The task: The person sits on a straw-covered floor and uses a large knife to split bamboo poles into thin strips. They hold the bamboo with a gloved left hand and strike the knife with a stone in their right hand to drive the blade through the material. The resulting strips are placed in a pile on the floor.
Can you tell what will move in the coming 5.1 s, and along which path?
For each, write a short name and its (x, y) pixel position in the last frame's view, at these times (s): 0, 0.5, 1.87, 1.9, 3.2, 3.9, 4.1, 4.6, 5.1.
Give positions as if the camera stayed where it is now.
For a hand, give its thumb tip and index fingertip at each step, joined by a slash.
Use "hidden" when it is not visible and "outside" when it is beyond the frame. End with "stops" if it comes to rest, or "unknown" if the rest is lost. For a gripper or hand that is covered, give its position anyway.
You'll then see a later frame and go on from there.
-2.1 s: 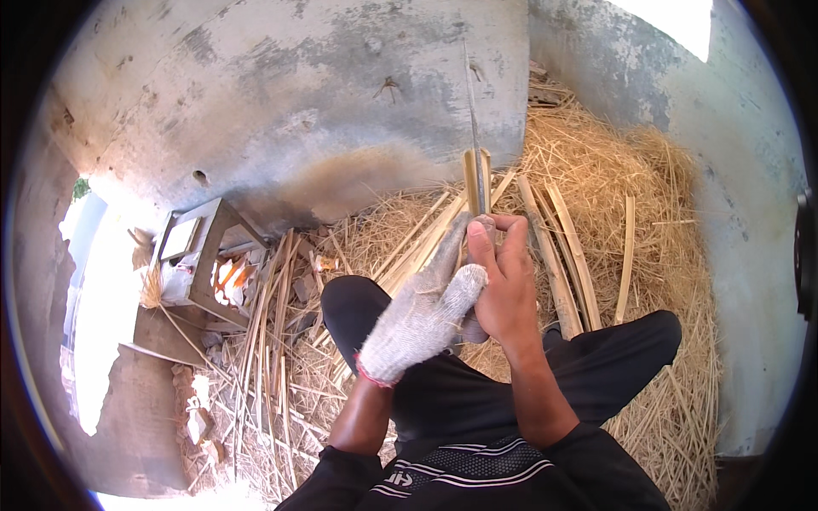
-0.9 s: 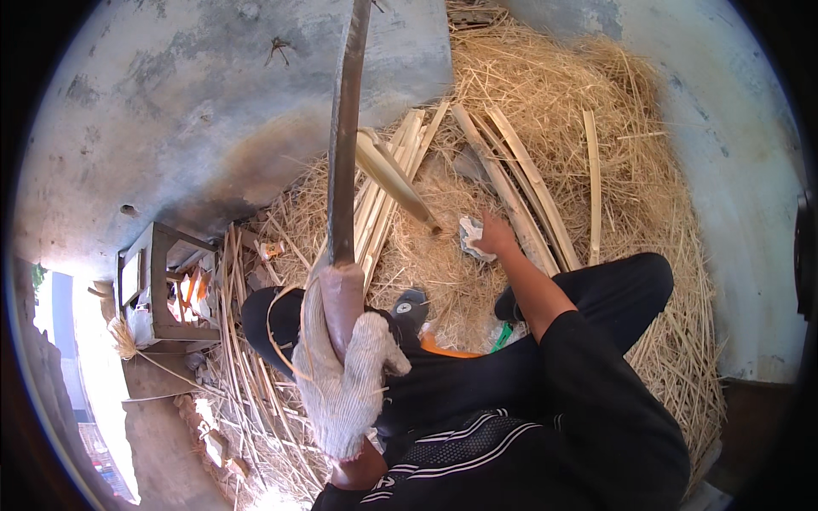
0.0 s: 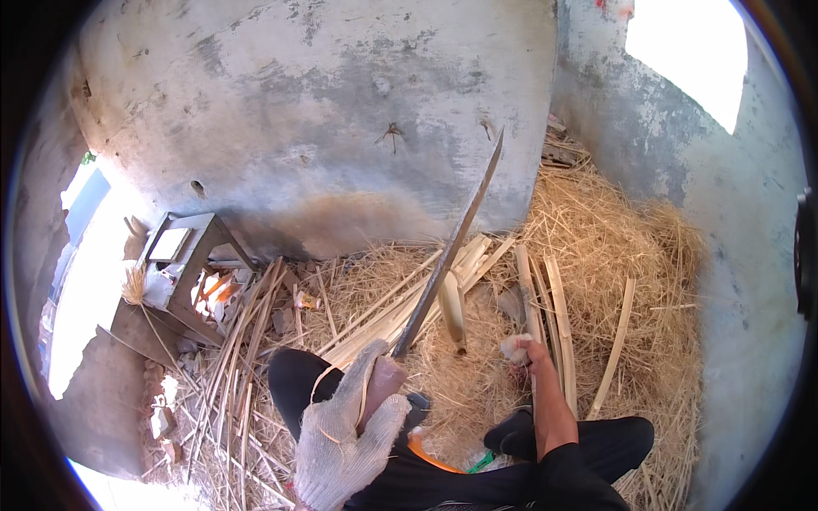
large knife with wooden handle: (435, 281) (433, 306) (447, 340) (447, 336) (459, 342) (470, 329) (460, 334) (453, 333) (453, 336)
pale stone: (515, 349) (733, 76) (500, 266) (514, 267) (480, 284) (491, 274) (492, 293) (539, 270) (550, 246)
wide bamboo strip: (452, 309) (452, 309) (475, 300) (471, 296) (494, 256) (527, 249) (534, 274) (523, 262) (517, 258)
narrow bamboo strip: hidden hidden (457, 290) (451, 282) (470, 245) (512, 229) (524, 250) (507, 239) (497, 234)
left hand: (390, 402)/(373, 352) (404, 407)/(384, 362) (444, 387)/(431, 377) (443, 383)/(430, 374) (461, 361)/(453, 368) (463, 363)/(459, 367) (437, 359)/(435, 357) (429, 356)/(424, 360) (432, 366)/(427, 370)
right hand: (517, 340)/(513, 345) (730, 74)/(739, 48) (500, 277)/(526, 251) (507, 274)/(536, 250) (482, 292)/(502, 276) (493, 289)/(505, 278) (496, 304)/(508, 298) (520, 285)/(539, 274) (546, 258)/(557, 249)

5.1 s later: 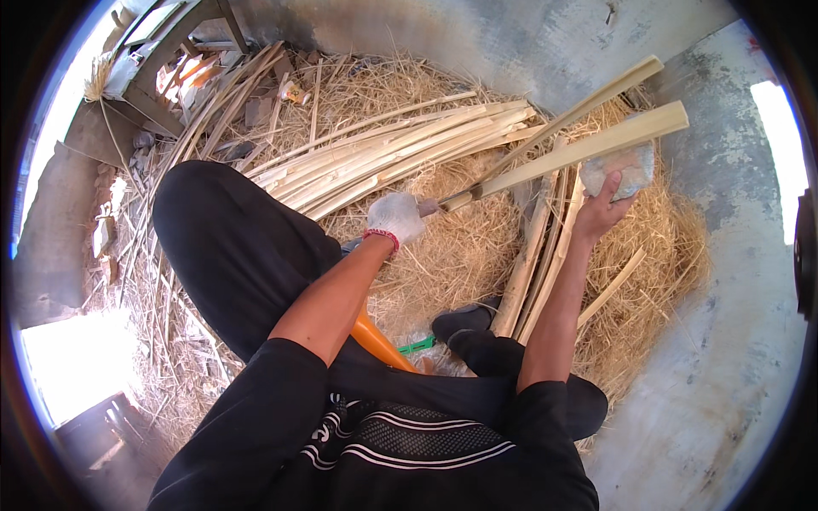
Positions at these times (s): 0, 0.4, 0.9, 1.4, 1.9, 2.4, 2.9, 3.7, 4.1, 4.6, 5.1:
large knife with wooden handle: (463, 193) (442, 231) (458, 207) (444, 216) stops
pale stone: (617, 167) (494, 203) (527, 197) (472, 223) (478, 219) stops
wide bamboo strip: (575, 152) (523, 302) (594, 198) (556, 235) (574, 152) (627, 258) (442, 161) (427, 164) stops
narrow bamboo strip: (569, 115) (574, 135) (580, 159) (535, 168) (555, 114) (373, 68) outside (345, 164) (324, 191) (343, 158) (354, 122)
left hand: (420, 216)/(411, 218) (424, 248)/(409, 248) (431, 227)/(414, 231) (425, 232)/(411, 237) (482, 179)/(475, 162) (375, 75)/(380, 79) outside (343, 155)/(347, 154) (372, 179)/(361, 179) (319, 171)/(319, 164) (313, 131)/(314, 126)
right hand: (613, 176)/(619, 175) (493, 210)/(512, 210) (527, 216)/(546, 217) (474, 223)/(487, 222) (503, 184)/(502, 187) (659, 261)/(646, 254) (449, 149)/(438, 157) (448, 175)/(450, 179) (472, 255)/(470, 254) (465, 277)/(460, 280) (460, 282)/(457, 282)

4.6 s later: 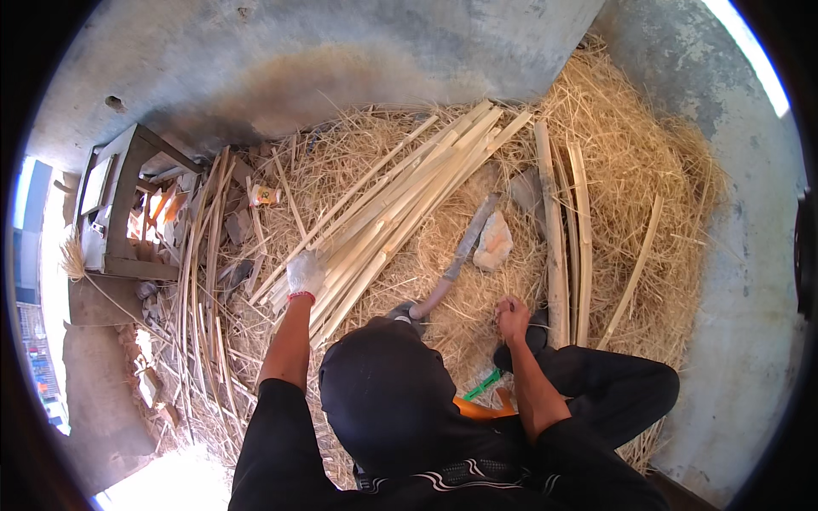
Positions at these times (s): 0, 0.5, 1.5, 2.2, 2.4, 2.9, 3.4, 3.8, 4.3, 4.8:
large knife with wooden handle: (461, 255) (461, 255) (461, 255) (461, 255) (461, 255) (461, 255) (454, 245) (550, 238) (673, 187) (640, 191)
narrow bamboo strip: (339, 236) (333, 199) (353, 186) (370, 187) (370, 187) (370, 187) (370, 187) (370, 187) hidden hidden
curved bamboo slat: (639, 268) (639, 268) (639, 268) (647, 253) (667, 129) (499, 48) (555, 91) (568, 165) (620, 248) (594, 238)
left hand: (323, 262)/(319, 254) (299, 229)/(297, 223) (312, 245)/(301, 229) (247, 190)/(247, 177) (299, 11)/outside outside (503, 14)/outside (541, 79)/(540, 44) (621, 153)/(617, 99) (589, 160)/(589, 110)
right hand: (503, 299)/(500, 303) (500, 305)/(497, 306) (536, 287)/(545, 279) (616, 285)/(624, 295) (640, 188)/(650, 190) (458, 250)/(473, 258) (417, 285)/(420, 290) (540, 293)/(543, 285) (580, 408)/(592, 360) (569, 366)/(564, 350)

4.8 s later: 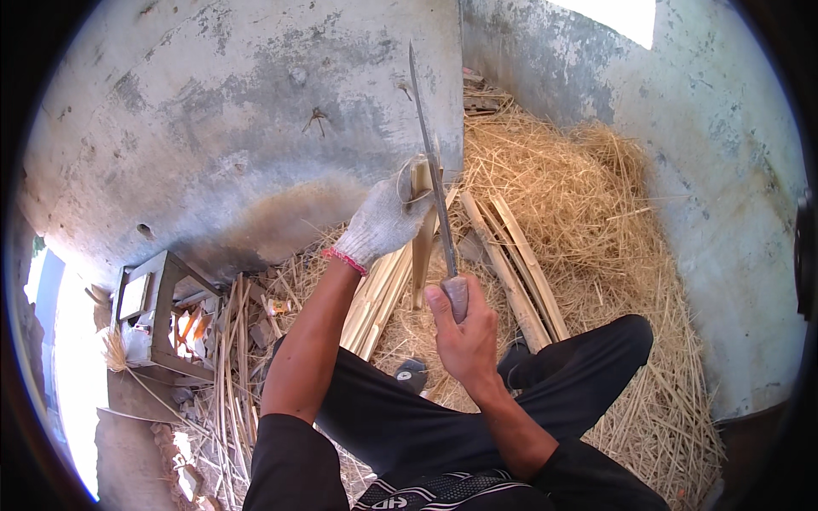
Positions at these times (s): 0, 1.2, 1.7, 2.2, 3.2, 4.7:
large knife with wooden handle: (438, 198) (446, 211) (457, 206) (470, 259) (412, 267) (334, 200)
curved bamboo slat: (423, 230) (428, 232) (435, 223) (442, 246) (399, 227) (399, 227)
left hand: (427, 199)/(423, 175) (432, 216)/(433, 190) (436, 231)/(437, 201) (451, 216)/(442, 198) (449, 420)/(364, 310) (359, 312)/(341, 310)
right hand: (427, 287)/(443, 294) (425, 279)/(444, 284) (429, 273)/(438, 279) (441, 329)/(451, 329) (403, 341)/(406, 318) (441, 312)/(477, 300)

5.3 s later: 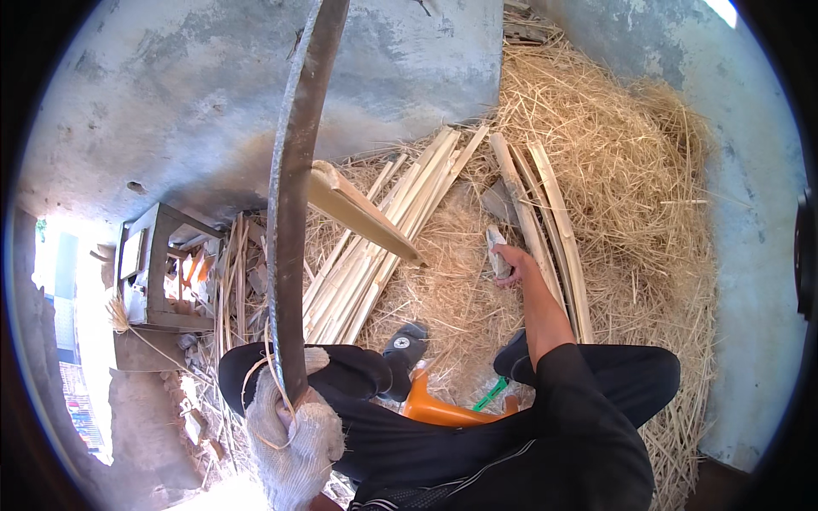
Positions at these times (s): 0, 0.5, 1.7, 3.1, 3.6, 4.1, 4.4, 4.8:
large knife with wooden handle: (286, 236) (289, 229) (350, 259) (417, 283) (645, 314) (779, 371) (563, 292) (457, 285)
pale stone: (498, 253) (471, 263) hidden (514, 317) stops
curved bamboo slat: (360, 215) (360, 215) (360, 215) (360, 215) (360, 215) (549, 343) (433, 208) (427, 214)
left hand: (311, 402)/(299, 365) (314, 395)/(298, 357) (350, 437)/(324, 402) (405, 394)/(379, 354) (591, 427)/(610, 361) (568, 355)/(587, 338) (449, 217)/(437, 193) (432, 218)/(423, 205)
right hand: (490, 248)/(496, 257) (464, 275)/(506, 264) unknown

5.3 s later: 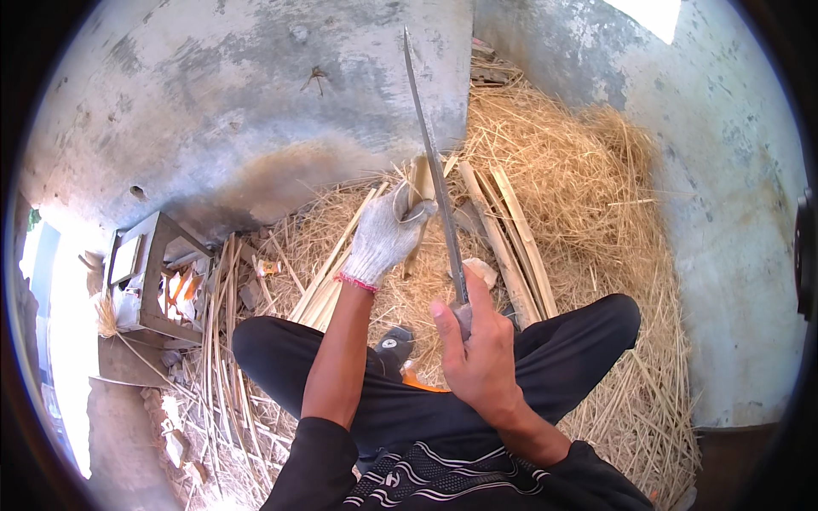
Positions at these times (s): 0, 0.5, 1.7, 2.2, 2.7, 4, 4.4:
large knife with wooden handle: (445, 211) (458, 227) (378, 203) (389, 188) (287, 199) (354, 188) (348, 190)
pale stone: (479, 272) (479, 272) (479, 272) (479, 272) (472, 264) (365, 68) (431, 81)
curved bamboo slat: (421, 211) (430, 202) (382, 197) stops
left hand: (431, 208)/(417, 204) (437, 213)/(428, 201) (406, 323)/(361, 273) (394, 306)/(351, 274) (322, 315)/(265, 287) (361, 304)/(321, 257) (357, 305)/(316, 246)
right hand: (437, 307)/(458, 263) (440, 277)/(464, 241) (379, 270)/(394, 243) (484, 254)/(487, 237) (473, 285)/(481, 263) (390, 65)/(401, 27) (526, 80)/(486, 82)

